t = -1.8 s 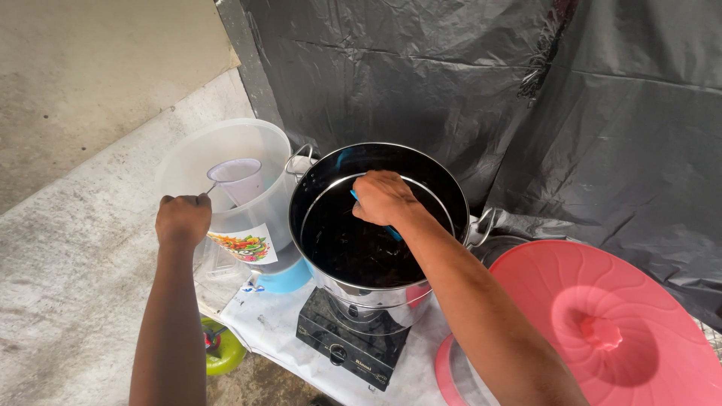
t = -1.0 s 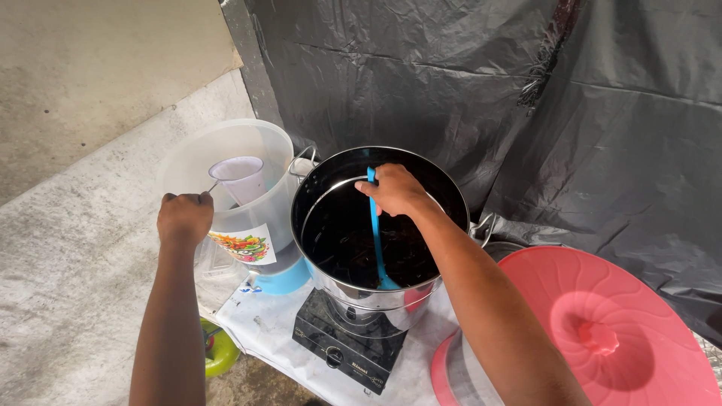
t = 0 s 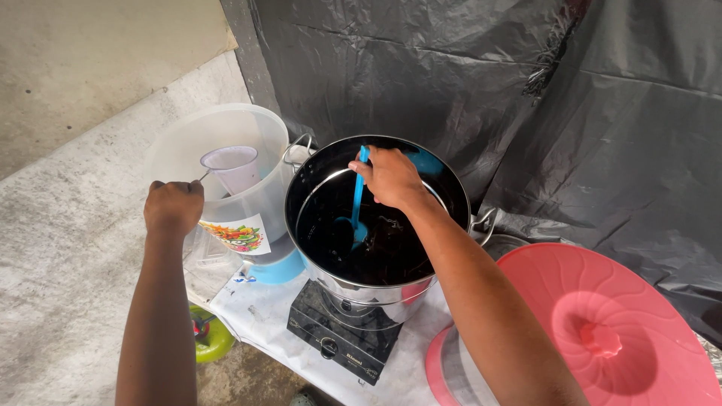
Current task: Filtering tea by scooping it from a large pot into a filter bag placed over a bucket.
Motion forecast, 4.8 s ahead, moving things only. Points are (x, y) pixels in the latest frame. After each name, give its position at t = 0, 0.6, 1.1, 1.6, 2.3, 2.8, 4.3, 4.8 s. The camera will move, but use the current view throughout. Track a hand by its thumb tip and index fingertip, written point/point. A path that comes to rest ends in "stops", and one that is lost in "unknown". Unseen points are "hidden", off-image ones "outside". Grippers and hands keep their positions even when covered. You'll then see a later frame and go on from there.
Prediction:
blue plastic ladle: (357, 205) (363, 207) (379, 222) (361, 233) (348, 207) (373, 206) (359, 210) (369, 215)
right hand: (357, 166)/(361, 170) (342, 199)/(346, 192) (352, 194)/(358, 202) (347, 191)/(346, 193) (344, 176)/(344, 180) (361, 175)/(365, 183) (348, 163)/(356, 160) (343, 185)/(350, 177)

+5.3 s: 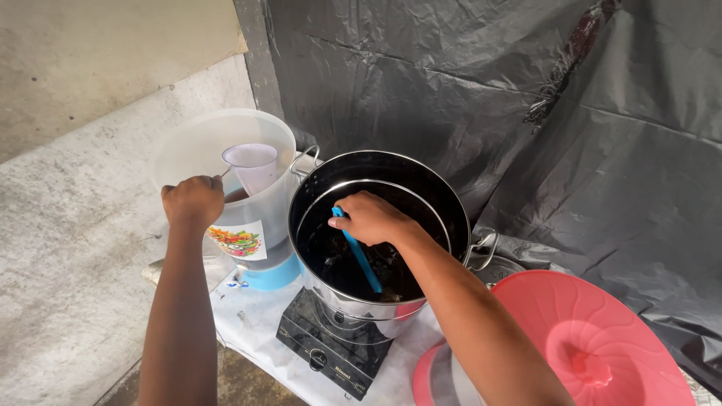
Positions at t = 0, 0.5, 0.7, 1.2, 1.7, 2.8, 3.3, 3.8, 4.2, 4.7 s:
blue plastic ladle: (359, 255) (342, 228) (344, 222) (363, 212) (367, 238) (354, 222) (364, 220) (360, 230) (355, 230) (358, 221)
right hand: (335, 216)/(345, 229) (345, 185)/(344, 186) (355, 182)/(351, 183) (360, 189)/(363, 194) (348, 210)/(353, 219) (356, 189)/(359, 190) (355, 190)/(358, 192) (348, 196)/(352, 202) (343, 195)/(348, 200) (353, 189)/(354, 195)

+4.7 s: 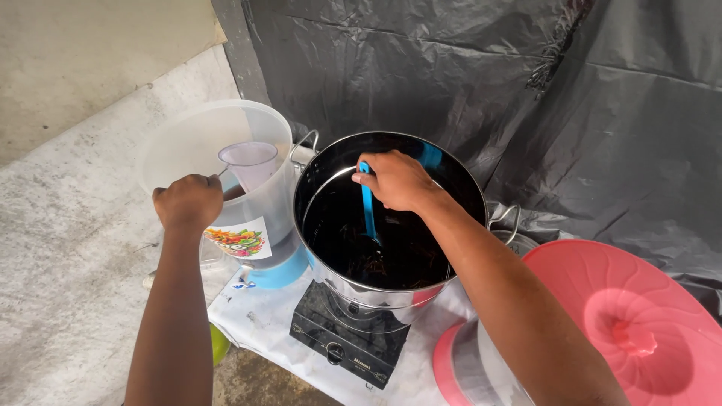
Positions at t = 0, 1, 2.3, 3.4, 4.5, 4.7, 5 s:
blue plastic ladle: (368, 209) (369, 222) (369, 201) (367, 235) (354, 213) (359, 209) (367, 207)
right hand: (359, 175)/(361, 181) (357, 173)/(362, 186) (359, 179)/(364, 183) (343, 202)/(346, 209) (347, 176)/(348, 181) (348, 180)/(351, 185) (357, 184)/(360, 189)

